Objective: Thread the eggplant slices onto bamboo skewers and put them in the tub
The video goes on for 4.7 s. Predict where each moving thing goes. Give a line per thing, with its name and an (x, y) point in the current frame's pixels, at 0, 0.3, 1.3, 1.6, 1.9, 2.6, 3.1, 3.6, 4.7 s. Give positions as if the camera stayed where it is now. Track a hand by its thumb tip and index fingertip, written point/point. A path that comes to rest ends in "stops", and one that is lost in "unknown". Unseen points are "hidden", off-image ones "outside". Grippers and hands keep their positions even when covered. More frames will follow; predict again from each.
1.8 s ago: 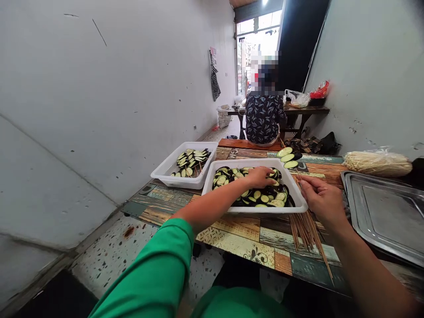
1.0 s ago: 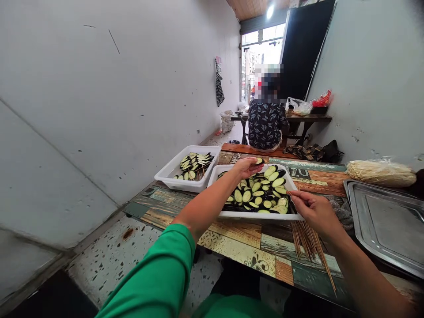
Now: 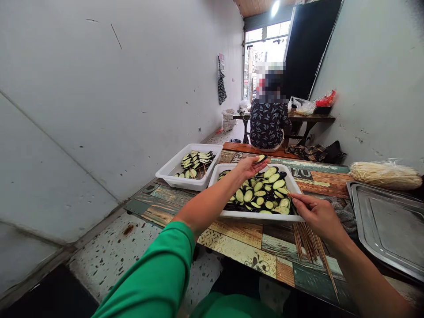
eggplant slice: (260, 159) (260, 159) (264, 160) (266, 161) (268, 161) (267, 161) (262, 160) (267, 160) (270, 159)
left hand: (259, 159)/(261, 157) (259, 158)/(262, 156) (263, 158)/(263, 157) (266, 160)/(264, 158) (267, 160)/(263, 159) (266, 160)/(267, 157) (261, 159)/(263, 156) (266, 159)/(262, 158) (268, 154)/(269, 157)

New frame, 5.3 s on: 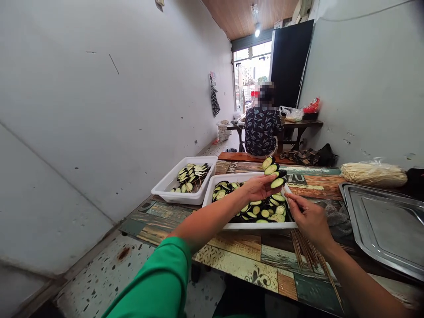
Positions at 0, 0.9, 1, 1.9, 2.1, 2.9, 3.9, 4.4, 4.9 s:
bamboo skewer with eggplant slices: (275, 178) (273, 178) (272, 178) (272, 180) (274, 182) (273, 186) (285, 177) (270, 191) (272, 190)
eggplant slice: (268, 163) (265, 164) (264, 165) (260, 166) (263, 165) (262, 167) (278, 162) (261, 181) (262, 179)
eggplant slice: hidden hidden hidden hidden hidden hidden (271, 187) (254, 168) (256, 167)
left hand: (275, 175)/(276, 176) (275, 176)/(280, 177) (274, 175)/(281, 177) (273, 170)/(280, 174) (277, 174)/(286, 179) (263, 161)/(268, 166) (274, 191)/(272, 187) (251, 168)/(249, 167) (254, 167)/(251, 166)
right hand: (289, 201)/(282, 195) (287, 202)/(280, 199) (288, 202)/(281, 199) (286, 202)/(280, 199) (287, 201)/(281, 199) (286, 202)/(280, 201) (296, 196)/(290, 192) (286, 207)/(280, 207) (288, 205)/(281, 205)

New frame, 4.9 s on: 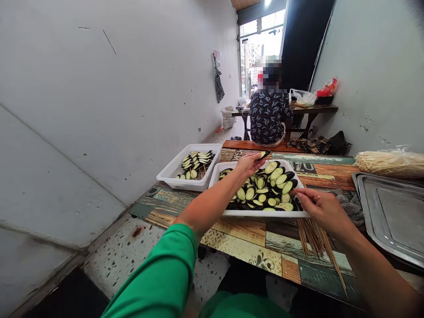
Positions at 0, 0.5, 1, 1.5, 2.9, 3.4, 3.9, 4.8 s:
bamboo skewer with eggplant slices: (281, 178) (289, 171) (288, 172) (283, 173) (279, 175) (280, 175) (281, 175) (282, 167)
eggplant slice: (271, 167) (281, 158) (280, 159) (275, 162) (270, 165) (271, 165) (272, 164) (274, 159)
eggplant slice: (264, 155) (270, 172) hidden hidden hidden hidden hidden hidden
small eggplant slice: hidden hidden hidden (264, 161) (262, 153) (264, 152) (267, 155) (269, 152)
left hand: (262, 154)/(258, 153) (271, 170)/(275, 172) (262, 200)/(262, 196) (266, 158)/(263, 158) (262, 153)/(261, 152) (263, 154)/(264, 151) (268, 156)/(268, 155) (265, 160)/(271, 163)
right hand: (298, 195)/(290, 194) (302, 190)/(296, 185) (301, 190)/(294, 188) (300, 192)/(292, 190) (296, 194)/(289, 192) (297, 194)/(290, 193) (297, 195)/(290, 193) (300, 192)/(297, 190)

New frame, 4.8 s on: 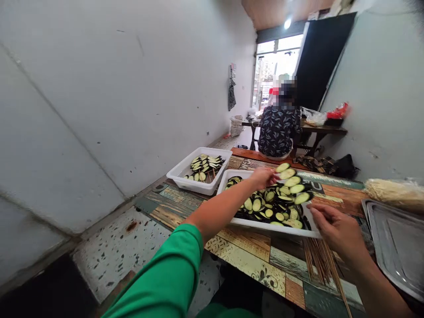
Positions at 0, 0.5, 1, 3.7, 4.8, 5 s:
bamboo skewer with eggplant slices: (293, 183) (228, 162) (201, 166) stops
right hand: (312, 212)/(307, 208) (237, 169)/(238, 176) (280, 171)/(279, 168) (321, 217)/(313, 207) (321, 222)/(310, 211) (321, 223)/(311, 212)

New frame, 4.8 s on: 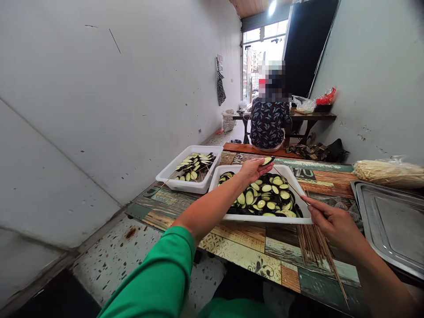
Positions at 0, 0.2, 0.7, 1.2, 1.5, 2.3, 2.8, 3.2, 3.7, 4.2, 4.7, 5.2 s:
bamboo skewer: (290, 185) (290, 185) (290, 184) (290, 184) (290, 183) (299, 185) (292, 185) stops
long eggplant slice: (268, 161) (269, 161) (272, 162) (274, 163) (276, 164) (297, 184) (294, 189) stops
eggplant slice: hidden hidden hidden hidden hidden hidden (265, 169) (264, 163) (266, 162) (267, 161) (270, 161) (279, 169)
left hand: (266, 160)/(266, 159) (266, 160)/(267, 159) (268, 161)/(271, 160) (271, 163)/(273, 161) (274, 164)/(274, 163) (267, 196)/(266, 194) (268, 173)/(268, 170) (264, 164)/(264, 163) (265, 164)/(266, 162) (265, 163)/(268, 161) (267, 163)/(268, 162) (278, 171)/(276, 170)

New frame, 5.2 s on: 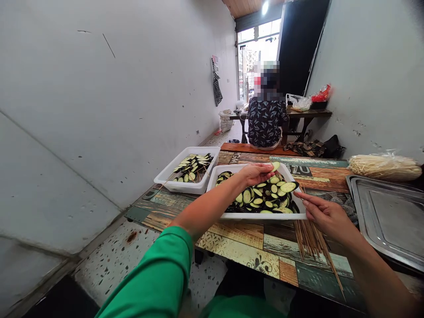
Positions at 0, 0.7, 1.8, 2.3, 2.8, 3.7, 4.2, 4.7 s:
bamboo skewer: (286, 184) (291, 179) (290, 180) (289, 181) (289, 183) (297, 173) (286, 182) (286, 182)
long eggplant slice: (288, 187) (292, 182) (292, 183) (292, 185) (292, 186) (299, 178) (290, 187) (289, 188)
eggplant slice: (274, 166) (288, 173) (273, 158) (269, 157) (276, 164) (296, 169) (286, 179) (285, 180)
eggplant slice: hidden hidden hidden hidden hidden (275, 188) (265, 165) (268, 166)
left hand: (273, 168)/(272, 168) (284, 172)/(284, 176) (269, 160)/(272, 158) (268, 159)/(270, 158) (276, 165)/(276, 165) (278, 190)/(269, 191) (269, 168)/(267, 168) (267, 167)/(268, 165)

